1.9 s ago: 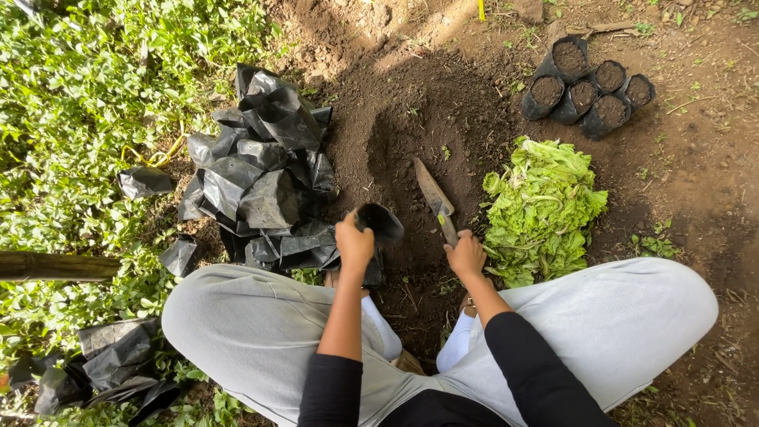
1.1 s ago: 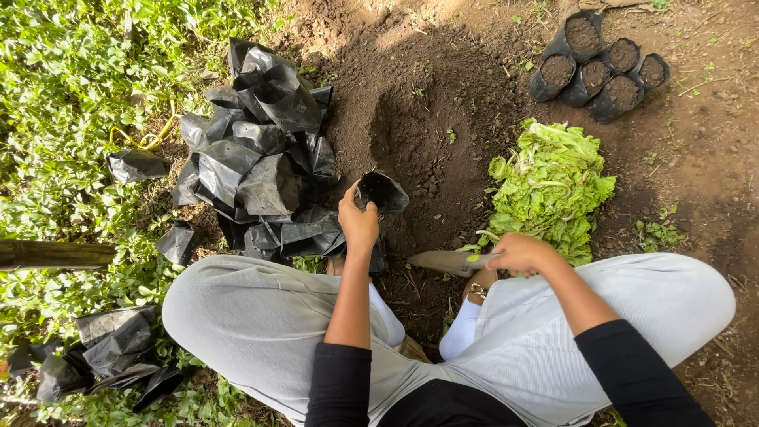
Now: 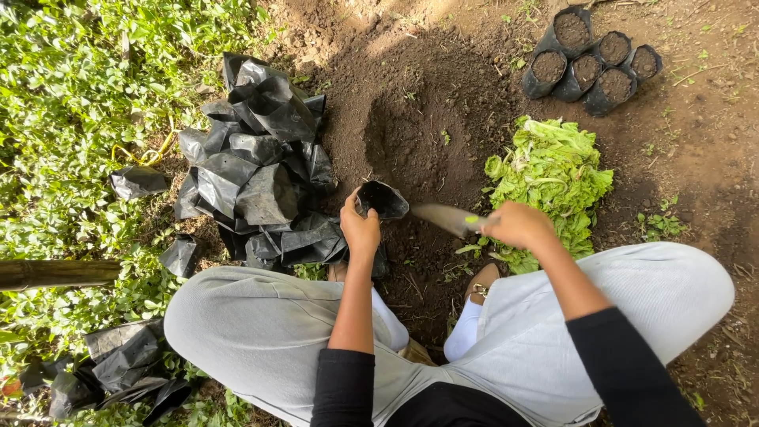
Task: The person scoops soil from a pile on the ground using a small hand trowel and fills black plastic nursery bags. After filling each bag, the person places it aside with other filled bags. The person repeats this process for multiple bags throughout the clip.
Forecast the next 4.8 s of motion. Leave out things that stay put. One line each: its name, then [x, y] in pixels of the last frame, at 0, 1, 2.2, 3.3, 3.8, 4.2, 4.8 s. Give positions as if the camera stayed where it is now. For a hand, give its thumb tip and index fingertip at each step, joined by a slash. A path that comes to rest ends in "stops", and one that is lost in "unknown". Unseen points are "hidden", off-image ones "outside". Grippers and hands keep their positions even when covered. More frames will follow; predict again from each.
metal hand trowel with grey-green handle: [459, 222] [433, 216] [483, 205] [461, 168] [439, 181] [459, 201] [442, 186]
black plastic nursery bag: [382, 200] [382, 208] [417, 206] [424, 213] [424, 211] stops
left hand: [369, 211]/[357, 191] [369, 217]/[357, 198] [412, 215]/[402, 197] [413, 216]/[400, 203] [407, 224]/[406, 234] [408, 221]/[407, 231] [409, 219]/[402, 219]
right hand: [489, 229]/[493, 224] [439, 239]/[444, 226] [518, 207]/[525, 203] [472, 203]/[487, 206] [451, 206]/[463, 214] [472, 223]/[480, 226] [453, 206]/[457, 203]

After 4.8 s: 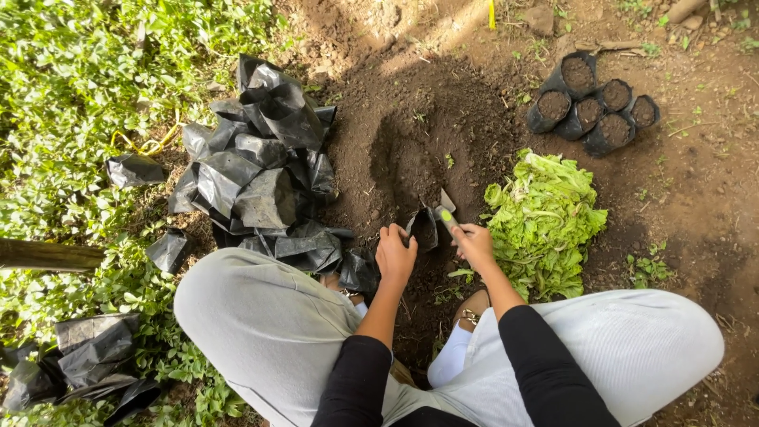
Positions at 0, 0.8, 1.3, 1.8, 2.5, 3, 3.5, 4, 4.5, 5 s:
metal hand trowel with grey-green handle: [445, 210] [481, 215] [467, 233] [458, 223] [484, 229] [479, 227] [452, 212] [471, 196] [479, 238] [473, 237]
right hand: [454, 230]/[458, 228] [520, 222]/[521, 220] [493, 232]/[505, 228] [483, 234]/[497, 239] [500, 262]/[501, 252] [488, 255]/[493, 249] [464, 234]/[467, 226] [507, 215]/[507, 208] [514, 241]/[514, 237] [498, 239]/[516, 245]

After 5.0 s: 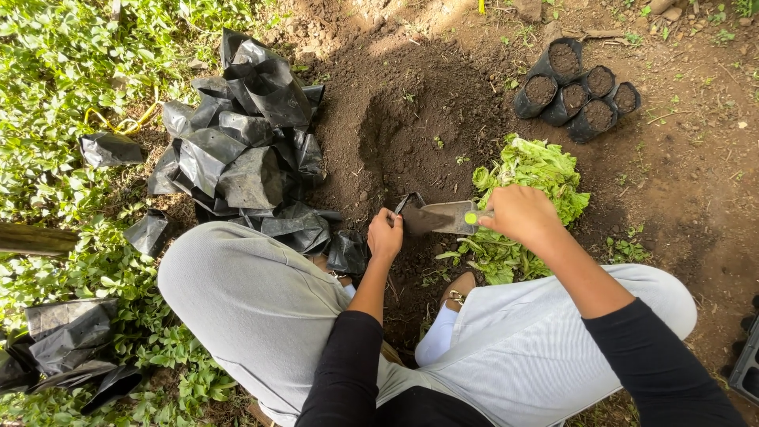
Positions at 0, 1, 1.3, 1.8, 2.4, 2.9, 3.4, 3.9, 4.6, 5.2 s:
metal hand trowel with grey-green handle: [457, 217] [455, 231] [477, 220] [438, 206] [457, 186] [454, 213] [466, 195] [434, 194] [442, 196] [442, 196]
left hand: [399, 217]/[395, 223] [397, 218]/[394, 223] [416, 227]/[393, 216] [393, 209]/[382, 212] [394, 214]/[389, 219] stops
right hand: [481, 218]/[498, 224] [473, 249]/[489, 250] [492, 239]/[508, 242] [454, 221]/[458, 219] [490, 200]/[490, 194] [490, 223]/[490, 212] [494, 210]/[498, 204] [435, 211]/[436, 199] [421, 212]/[426, 211] [418, 225]/[426, 216]

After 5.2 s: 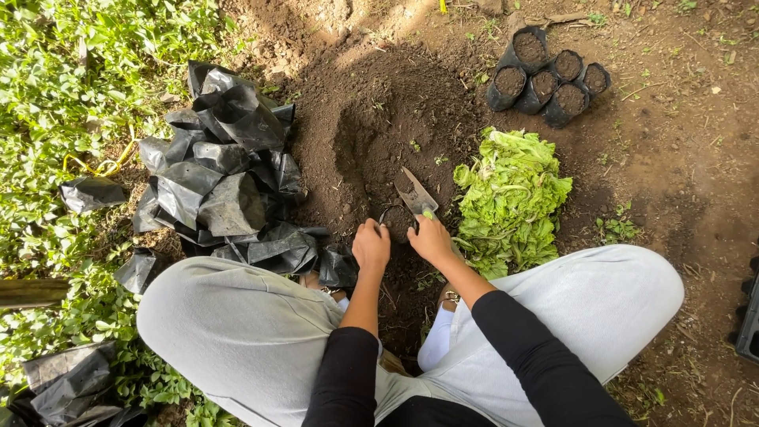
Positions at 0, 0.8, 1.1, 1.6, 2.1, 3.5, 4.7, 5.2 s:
black plastic nursery bag: [398, 224] [396, 224] [395, 226] [393, 227] [411, 209] [615, 121] [628, 94] [617, 94]
left hand: [382, 227]/[378, 232] [376, 224]/[376, 230] [378, 228]/[376, 235] [378, 226]/[376, 233] [364, 223]/[373, 230] [360, 237]/[370, 248] [375, 223]/[374, 220] [325, 187]/[316, 179]
right hand: [407, 231]/[415, 221] [413, 223]/[413, 236] [409, 224]/[410, 211] [407, 224]/[403, 217] [437, 207]/[436, 204] [637, 139]/[615, 139] [637, 84]/[624, 75] [414, 222]/[426, 217]

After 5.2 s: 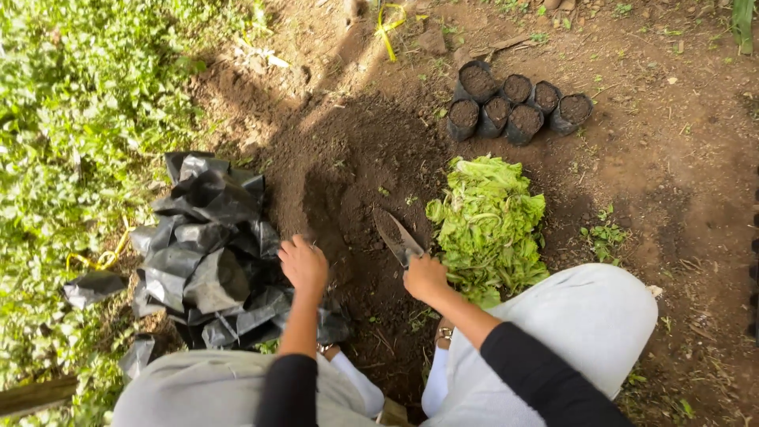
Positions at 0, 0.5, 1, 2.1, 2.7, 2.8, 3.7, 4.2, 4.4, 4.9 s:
metal hand trowel with grey-green handle: [406, 247] [405, 251] [384, 256] [373, 297] [373, 297] [373, 297] [392, 254] [399, 270] [391, 258] [389, 251]
black plastic nursery bag: [266, 240] [259, 236] [271, 249] [375, 273] [360, 289] [365, 291] [377, 294] [378, 298] [376, 302] [372, 304]
left hand: [312, 250]/[302, 244] [295, 254]/[278, 244] [320, 257]/[294, 246] [384, 291]/[373, 277] [365, 269]/[344, 264] [371, 274]/[348, 262] [367, 289]/[360, 278] [372, 289]/[364, 280] [370, 289]/[360, 280] [380, 302]/[365, 295]
right hand: [404, 271]/[417, 262] [419, 276]/[434, 264] [401, 271]/[412, 263] [397, 249]/[395, 246] [385, 275]/[380, 271] [386, 276]/[383, 272] [428, 267]/[438, 256] [443, 274]/[451, 261] [425, 263]/[434, 252] [425, 255]/[427, 243]

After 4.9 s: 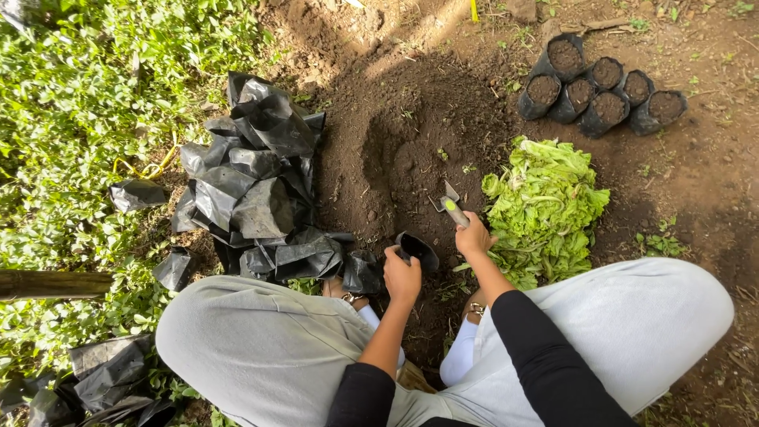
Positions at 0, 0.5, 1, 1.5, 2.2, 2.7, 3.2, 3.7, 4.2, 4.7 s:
metal hand trowel with grey-green handle: [448, 202] [458, 190] [474, 234] [485, 245] [466, 248] [503, 259] [503, 260] [450, 243] [442, 236] [441, 214]
black plastic nursery bag: [417, 253] [422, 240] [423, 237] [422, 235] [427, 238] [428, 246] [424, 243] stops
left hand: [412, 259]/[397, 250] [408, 251]/[406, 250] [406, 244]/[405, 245] [409, 244]/[410, 244] [408, 245]/[407, 246] [425, 229]/[425, 226] [417, 254]/[409, 258] [410, 257]/[409, 265] [411, 257]/[411, 266] [420, 259]/[416, 254]
right hand: [462, 225]/[466, 214] [486, 211]/[486, 195] [516, 229]/[513, 214] [521, 235]/[519, 221] [495, 228]/[505, 235] [519, 276]/[530, 277] [517, 279]/[530, 273] [462, 257]/[470, 248] [456, 246]/[461, 236] [481, 226]/[480, 210]

